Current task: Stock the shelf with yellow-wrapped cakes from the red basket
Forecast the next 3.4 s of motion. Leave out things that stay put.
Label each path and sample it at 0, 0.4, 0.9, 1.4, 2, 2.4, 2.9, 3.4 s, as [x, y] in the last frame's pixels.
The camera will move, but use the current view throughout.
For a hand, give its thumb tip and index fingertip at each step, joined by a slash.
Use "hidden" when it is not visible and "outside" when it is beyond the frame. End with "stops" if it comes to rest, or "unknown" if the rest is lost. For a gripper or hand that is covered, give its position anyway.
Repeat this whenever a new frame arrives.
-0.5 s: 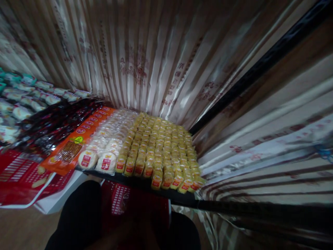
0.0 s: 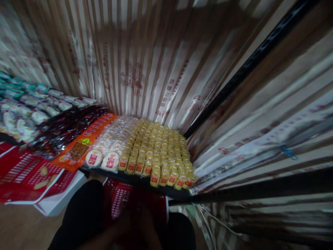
yellow-wrapped cake with red label: hidden [138, 212] [138, 208] [142, 193] [146, 176] stops
right hand: [134, 207]/[136, 202] [142, 206]/[140, 203] [138, 217]/[138, 207] [143, 203]/[143, 193] [155, 192]/[154, 180] [155, 194]/[154, 181] [154, 193]/[155, 178] [153, 193]/[155, 177]

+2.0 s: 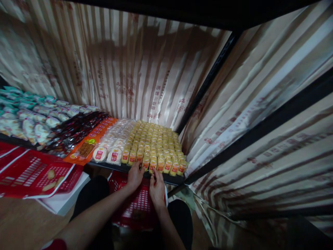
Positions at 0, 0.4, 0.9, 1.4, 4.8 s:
right hand: [153, 176]/[152, 168] [153, 178]/[152, 169] [153, 178]/[153, 166] [152, 178]/[153, 165] [144, 201]/[141, 192]

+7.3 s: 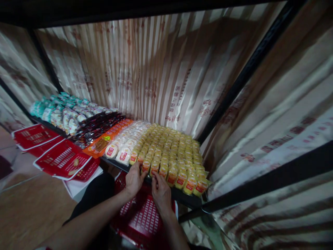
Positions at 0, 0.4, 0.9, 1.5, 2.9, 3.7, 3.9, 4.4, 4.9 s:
left hand: [145, 171]/[142, 164] [144, 170]/[144, 164] [145, 171]/[145, 168] [144, 170]/[145, 168] [137, 163]/[136, 162] [145, 174]/[147, 176] [147, 181]/[150, 183] [146, 170]/[148, 182] [148, 174]/[147, 180]
right hand: [155, 179]/[152, 172] [153, 179]/[150, 172] [152, 179]/[149, 169] [151, 179]/[146, 168] [151, 179]/[146, 167] [152, 178]/[147, 168] [154, 179]/[148, 169] [154, 178]/[149, 170] [154, 181]/[149, 173]

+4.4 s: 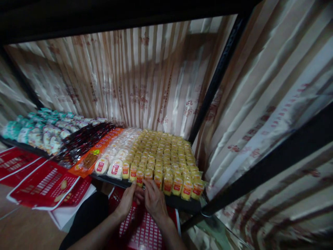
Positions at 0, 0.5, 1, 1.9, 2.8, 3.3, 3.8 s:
left hand: [138, 182]/[143, 195] [141, 185]/[142, 192] [139, 188]/[143, 185] [140, 193]/[145, 185] [149, 212]/[163, 202] [156, 214]/[169, 206] [157, 203]/[168, 197]
right hand: [148, 189]/[142, 180] [149, 193]/[143, 184] [162, 195]/[156, 188] [162, 196]/[156, 185] [170, 196]/[167, 185] stops

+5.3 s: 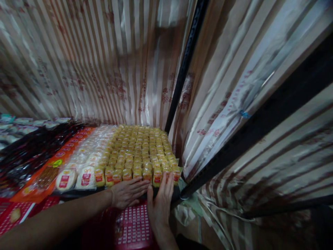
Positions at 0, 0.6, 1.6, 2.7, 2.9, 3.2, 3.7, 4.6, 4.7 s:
left hand: [139, 202]/[149, 190] [139, 201]/[150, 190] [139, 200]/[149, 192] [179, 169]/[181, 162] [180, 170]/[179, 165] [176, 169]/[174, 167] [179, 167]/[175, 165] [182, 166]/[173, 161] [181, 166]/[172, 161]
right hand: [152, 186]/[166, 173] [160, 187]/[177, 178] [159, 177]/[176, 172] [148, 179]/[175, 175] stops

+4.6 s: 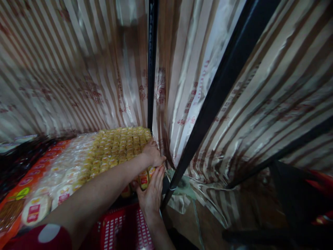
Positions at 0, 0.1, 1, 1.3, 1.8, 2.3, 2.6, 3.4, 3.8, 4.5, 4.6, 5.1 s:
left hand: [167, 157]/[158, 155] [166, 157]/[158, 155] [132, 208]/[143, 199] [121, 215]/[133, 204] [120, 220]/[132, 206] [113, 227]/[126, 214] [108, 231]/[122, 219] [99, 224]/[111, 209] [95, 224]/[107, 196] [90, 228]/[104, 202] [90, 228]/[104, 202] [84, 231]/[102, 205]
right hand: [137, 180]/[160, 168] [137, 180]/[160, 168] [145, 179]/[159, 168] [135, 179]/[159, 166] [142, 177]/[159, 166] [152, 176]/[163, 165] [153, 174]/[162, 164] [134, 185]/[138, 176] [122, 193]/[125, 181] [120, 194]/[123, 182] [117, 196]/[119, 184] [103, 204]/[97, 192]

